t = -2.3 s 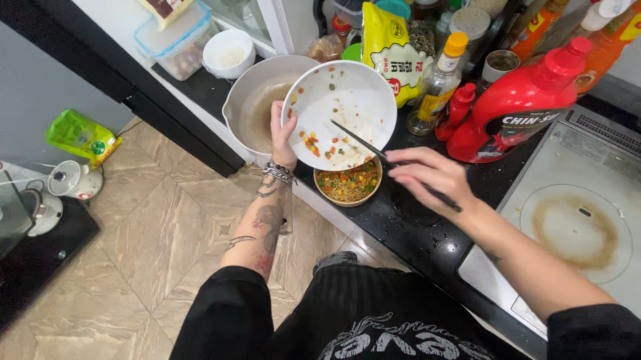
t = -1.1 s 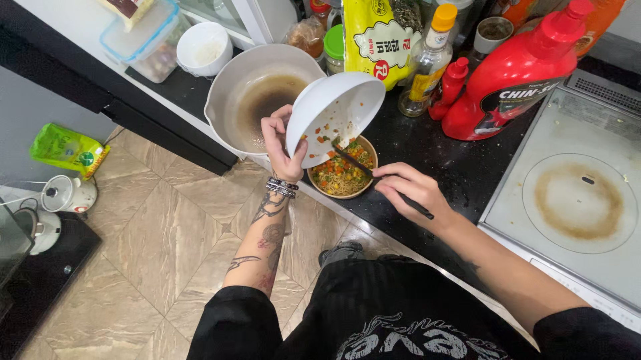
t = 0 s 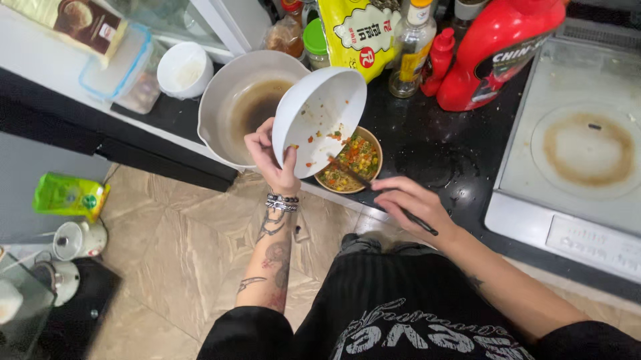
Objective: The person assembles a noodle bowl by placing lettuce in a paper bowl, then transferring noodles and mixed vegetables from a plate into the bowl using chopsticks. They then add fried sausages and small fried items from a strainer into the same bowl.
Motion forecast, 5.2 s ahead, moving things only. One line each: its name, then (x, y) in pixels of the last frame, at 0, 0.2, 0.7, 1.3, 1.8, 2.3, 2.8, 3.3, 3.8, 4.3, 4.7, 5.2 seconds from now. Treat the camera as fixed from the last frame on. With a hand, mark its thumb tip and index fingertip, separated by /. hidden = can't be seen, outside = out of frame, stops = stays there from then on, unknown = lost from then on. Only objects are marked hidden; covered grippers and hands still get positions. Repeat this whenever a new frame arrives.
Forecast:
large white bowl: (319, 121) (313, 122) (317, 128) (314, 127) (311, 132) (319, 127) (320, 127) (322, 130) (325, 129) (322, 127) stops
pair of black chopsticks: (384, 196) (378, 214) (365, 228) (358, 216) (362, 218) (309, 206) (332, 218) (323, 227) (335, 223) (353, 222) (341, 222) (345, 225)
left hand: (291, 146)/(269, 141) (283, 144)/(266, 142) (277, 142)/(267, 145) (279, 139)/(267, 142) (268, 136)/(265, 143) (259, 147)/(268, 128) (263, 151)/(273, 134) (278, 162)/(273, 142) (287, 161)/(278, 143) (284, 157)/(276, 144) stops
right hand: (384, 205)/(382, 200) (377, 218)/(374, 213) (362, 233)/(362, 230) (354, 224)/(354, 222) (352, 223)/(352, 222) (320, 215)/(309, 218) (337, 217)/(327, 220) (331, 233)/(326, 233) (333, 230)/(331, 229) (349, 229)/(346, 229) (337, 228)/(335, 227) (338, 232)/(336, 232)

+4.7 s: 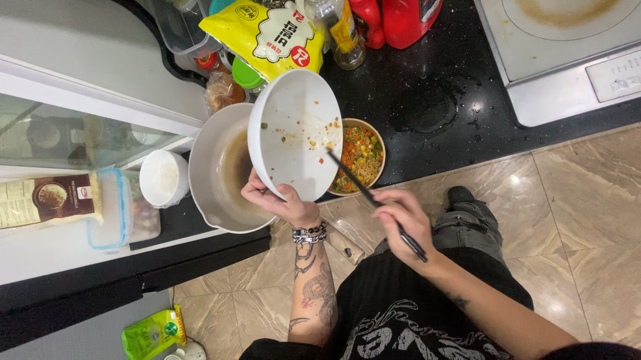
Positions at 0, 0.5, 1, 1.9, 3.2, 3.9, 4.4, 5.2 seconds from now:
large white bowl: (295, 135) (300, 137) (295, 141) (286, 146) (292, 141) (294, 147) (297, 150) (276, 145)
pair of black chopsticks: (378, 206) (383, 205) (368, 202) (386, 203) (307, 193) (357, 196) (367, 202) (484, 166)
left hand: (281, 186)/(267, 180) (284, 186)/(271, 181) (267, 190)/(270, 187) (241, 170)/(248, 177) (242, 168)/(253, 168) (269, 190)/(251, 176) (282, 192)/(255, 177) (222, 182)/(232, 161)
right hand: (378, 214)/(375, 214) (382, 217)/(380, 218) (366, 217)/(369, 214) (385, 214)/(385, 211) (316, 209)/(320, 202) (362, 204)/(363, 202) (370, 214)/(371, 209) (538, 164)/(511, 177)

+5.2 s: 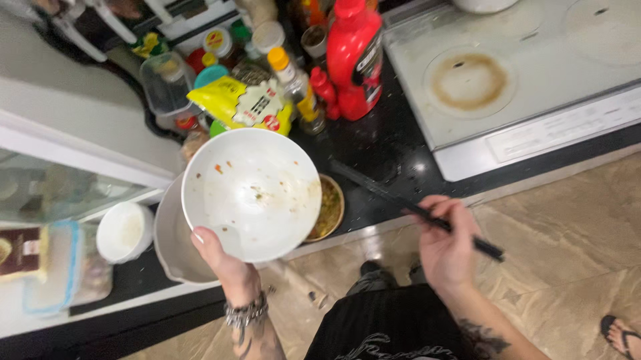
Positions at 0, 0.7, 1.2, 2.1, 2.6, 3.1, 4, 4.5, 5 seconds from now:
large white bowl: (251, 195) (481, 122) (474, 96) (480, 68) stops
pair of black chopsticks: (417, 211) (636, 140) (628, 128) outside outside outside (418, 245) (382, 142) (327, 174)
metal mesh strainer: hidden outside outside outside outside outside (369, 286) (364, 251) (356, 248)
round fried ball: hidden hidden hidden hidden hidden outside (359, 270) (318, 200) (305, 215)
left hand: (201, 227)/(209, 210) (431, 118)/(429, 134) (431, 105)/(422, 120) outside outside outside/(632, 26) (416, 349)/outside (409, 313)/(418, 321) (410, 300)/(418, 309)
right hand: (452, 209)/(436, 219) outside/(640, 144) outside/(630, 140) outside outside outside (422, 240)/(418, 243) (380, 124)/(381, 143) (315, 164)/(320, 174)

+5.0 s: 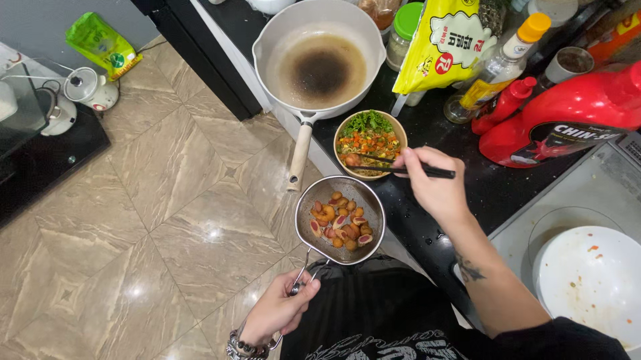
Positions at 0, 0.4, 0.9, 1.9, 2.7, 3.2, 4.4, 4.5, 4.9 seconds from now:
pair of black chopsticks: (401, 167) (410, 169) (403, 243) (402, 178) (420, 126) (447, 157) (463, 185) (451, 186) (421, 185)
metal mesh strainer: (340, 220) (334, 220) (328, 228) (330, 140) (336, 83) (326, 48) (333, 57) (335, 57) (338, 58)
round fried ball: hidden hidden hidden hidden hidden (378, 123) (377, 173) stops
left hand: (315, 283)/(311, 292) (308, 283)/(301, 292) (298, 286)/(289, 293) (311, 206)/(306, 212) (317, 157)/(311, 169) (317, 135)/(315, 146) (317, 141)/(312, 151) (317, 141)/(313, 151) (320, 144)/(315, 156)
right hand: (406, 151)/(398, 160) (417, 157)/(408, 163) (406, 234)/(400, 238) (391, 185)/(392, 175) (434, 111)/(421, 117) (490, 151)/(470, 158) (489, 167)/(469, 181) (477, 166)/(459, 181) (433, 170)/(423, 177)

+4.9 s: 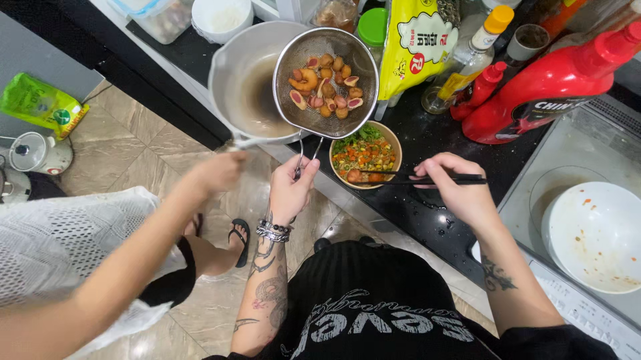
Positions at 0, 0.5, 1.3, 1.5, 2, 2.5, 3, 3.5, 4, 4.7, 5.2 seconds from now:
pair of black chopsticks: (421, 179) (426, 173) (432, 173) (435, 176) (481, 162) (408, 140) (436, 174) (428, 174) (390, 143) (382, 142) (383, 142)
metal mesh strainer: (325, 82) (328, 89) (326, 91) (326, 91) (325, 93) (339, 99) (322, 96) (326, 98) (336, 102) (337, 106) (340, 107)
fried sausage piece: hidden hidden hidden hidden hidden (354, 120) (361, 159) (349, 175) stops
left hand: (316, 162)/(313, 175) (318, 166)/(316, 178) (315, 167)/(314, 179) (315, 168)/(313, 179) (314, 167)/(312, 179) (324, 176)/(319, 188) (314, 170)/(311, 182) (316, 171)/(313, 184) (320, 177)/(316, 189) (322, 182)/(319, 194) (324, 182)/(320, 194)
right hand: (429, 163)/(420, 171) (441, 153)/(433, 166) (450, 150)/(439, 166) (450, 156)/(438, 168) (488, 140)/(468, 155) (421, 129)/(415, 133) (460, 159)/(446, 167) (454, 165)/(440, 174) (406, 135)/(400, 140) (395, 138)/(391, 140) (396, 136)/(391, 137)

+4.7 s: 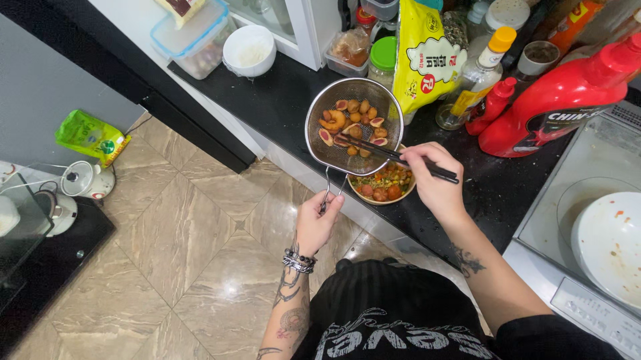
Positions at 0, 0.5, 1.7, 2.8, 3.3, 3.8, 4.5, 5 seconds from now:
pair of black chopsticks: (397, 157) (398, 158) (415, 200) (412, 187) (439, 197) (445, 194) (434, 199) (442, 192)
metal mesh strainer: (354, 126) (356, 126) (330, 115) (330, 114) (329, 115) (333, 118) stops
fried slice with pink center: (340, 140) (342, 140) (357, 180) stops
left hand: (341, 198)/(338, 209) (343, 197)/(339, 210) (327, 186)/(325, 199) (327, 186)/(325, 199) (326, 187)/(325, 199) stops
right hand: (410, 153)/(406, 155) (411, 151)/(406, 153) (426, 196)/(422, 198) (420, 183)/(417, 183) (459, 178)/(447, 189) (466, 175)/(450, 189) (454, 182)/(444, 194) (468, 175)/(451, 190)

